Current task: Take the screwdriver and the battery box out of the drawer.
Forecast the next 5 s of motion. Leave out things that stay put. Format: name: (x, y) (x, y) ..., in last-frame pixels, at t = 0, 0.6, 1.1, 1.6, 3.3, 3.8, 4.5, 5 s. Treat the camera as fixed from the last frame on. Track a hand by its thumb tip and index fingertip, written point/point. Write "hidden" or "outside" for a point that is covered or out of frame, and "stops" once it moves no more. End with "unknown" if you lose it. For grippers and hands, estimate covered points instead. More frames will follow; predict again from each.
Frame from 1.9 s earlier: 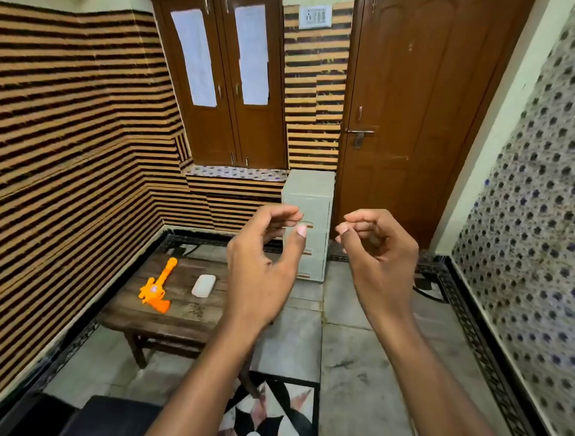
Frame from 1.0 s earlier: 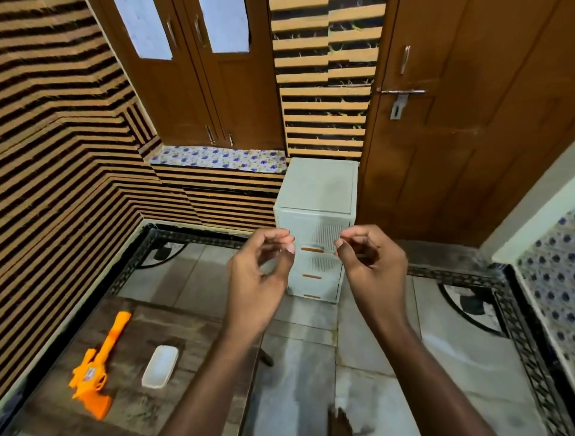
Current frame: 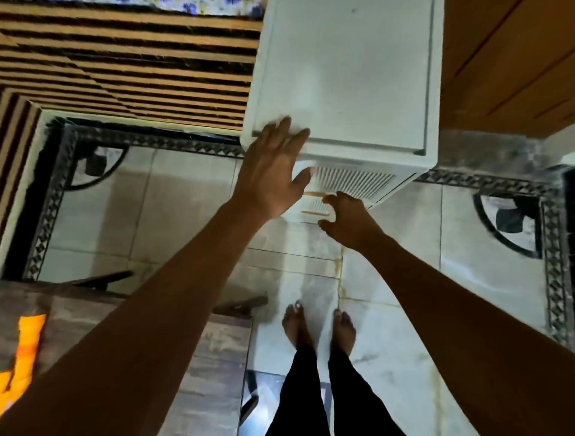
ribbed white drawer flap with orange handle: (331, 181) (333, 182) (327, 214) (329, 172) stops
yellow screwdriver: hidden hidden hidden (294, 186) (307, 194) (312, 207) (313, 96) (308, 101)
small blue box of batteries: hidden hidden hidden hidden (351, 206) (362, 221) (374, 101) (376, 102)
left hand: (311, 168)/(303, 130) (304, 167)/(305, 132) (304, 168)/(307, 129) (300, 164)/(306, 132) (314, 202)/(309, 206) (313, 226)/(312, 220) (314, 106)/(299, 100) (286, 134)/(268, 124)
right hand: (319, 224)/(325, 202) (329, 230)/(326, 205) (342, 277)/(339, 267) (352, 194)/(357, 178) (356, 219)/(355, 225) (375, 246)/(366, 259) (379, 118)/(369, 133) (386, 177)/(399, 171)

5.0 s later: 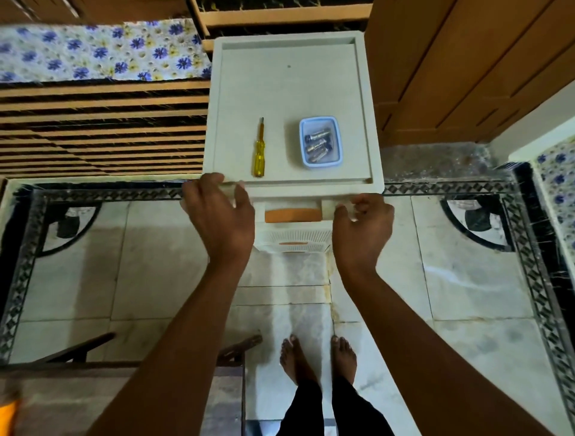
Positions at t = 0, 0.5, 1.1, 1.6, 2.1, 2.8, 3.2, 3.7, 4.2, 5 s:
ribbed white drawer flap with orange handle: (293, 209) (291, 211) (293, 231) (297, 242) (294, 214) (295, 212) (292, 214) (297, 215) stops
yellow screwdriver: (260, 149) (260, 149) (260, 149) (260, 149) (260, 149) (260, 149) (260, 149) (260, 149) (265, 141) (128, 364)
small blue box of batteries: (320, 141) (320, 141) (320, 141) (320, 141) (320, 141) (320, 141) (320, 141) (320, 141) (317, 143) (203, 288)
left hand: (241, 183)/(222, 177) (243, 203)/(198, 188) (255, 207)/(224, 187) (252, 214)/(218, 181) (257, 227)/(215, 186) (258, 219)/(216, 184) (256, 218)/(217, 184) (238, 198)/(223, 177) (268, 152)/(254, 154) (143, 371)/(150, 389)
right hand: (341, 208)/(351, 201) (347, 206)/(369, 208) (357, 265)/(374, 260) (350, 294)/(362, 288) (314, 230)/(341, 230) (315, 218)/(335, 225) (301, 219)/(315, 226) (330, 195)/(332, 195) (328, 145)/(337, 163) (225, 299)/(242, 305)

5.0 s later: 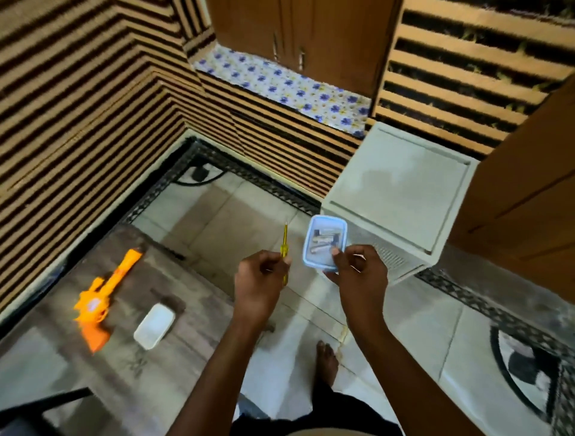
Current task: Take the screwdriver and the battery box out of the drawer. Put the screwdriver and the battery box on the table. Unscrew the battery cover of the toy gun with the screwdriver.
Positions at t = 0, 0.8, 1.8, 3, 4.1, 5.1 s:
yellow screwdriver: (285, 251) (60, 405) (12, 329) (66, 321) (124, 317) (88, 344)
small blue box of batteries: (325, 242) (133, 373) (64, 350) (105, 362) (180, 351) (181, 350)
left hand: (289, 257)/(288, 265) (59, 422)/(62, 431) (10, 338)/(6, 344) (59, 334)/(64, 327) (127, 324)/(117, 327) (60, 332)/(61, 332)
right hand: (335, 250)/(342, 256) (126, 396)/(136, 401) (35, 369)/(48, 376) (92, 375)/(87, 379) (162, 364)/(173, 363) (89, 350)/(86, 347)

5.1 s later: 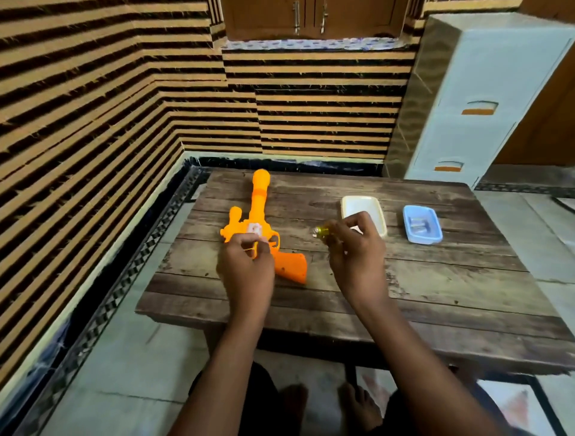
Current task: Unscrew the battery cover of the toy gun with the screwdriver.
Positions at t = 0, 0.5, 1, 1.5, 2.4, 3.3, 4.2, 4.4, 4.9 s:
yellow screwdriver: (322, 232) (314, 236) (324, 234) (314, 231) (293, 228) (285, 235) (293, 237) stops
left hand: (264, 235)/(262, 239) (253, 236)/(235, 242) (285, 237)/(254, 237) (283, 239)/(280, 235) (284, 242)/(281, 237) (283, 247)/(280, 239) (282, 240)/(277, 234) stops
right hand: (333, 235)/(328, 228) (304, 234)/(301, 230) (320, 231)/(311, 234) (305, 231)/(304, 240) (289, 239)/(296, 196) (286, 236)/(280, 219) (303, 229)/(294, 218) (295, 227)/(292, 214) (296, 225)/(294, 211)

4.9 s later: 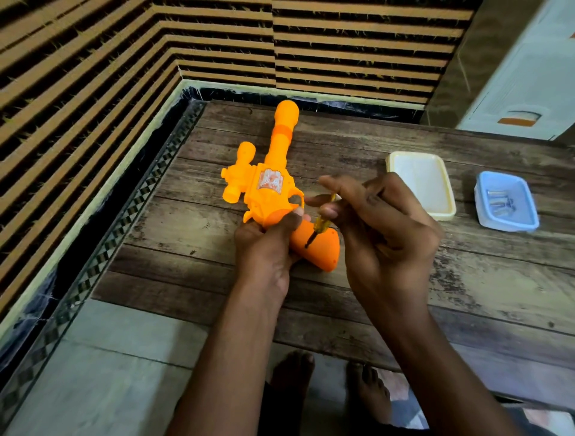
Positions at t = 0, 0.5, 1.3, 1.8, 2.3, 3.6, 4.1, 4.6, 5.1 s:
right hand: (333, 202)/(332, 179) (331, 204)/(324, 186) (320, 204)/(317, 187) (336, 204)/(328, 187) (334, 204)/(324, 181) (320, 205)/(318, 183) (339, 201)/(324, 183) (318, 204)/(314, 189) (334, 198)/(326, 175)

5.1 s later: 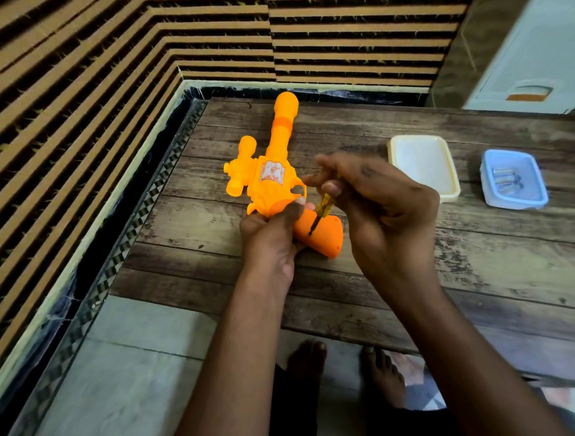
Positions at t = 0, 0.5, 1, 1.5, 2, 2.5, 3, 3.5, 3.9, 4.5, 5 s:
right hand: (332, 183)/(323, 161) (331, 186)/(325, 154) (321, 187)/(318, 171) (318, 186)/(316, 171) (324, 183)/(314, 161) (329, 185)/(316, 167) (323, 189)/(323, 171) (334, 188)/(329, 157) (337, 186)/(330, 156) (331, 186)/(329, 157) (333, 190)/(320, 160)

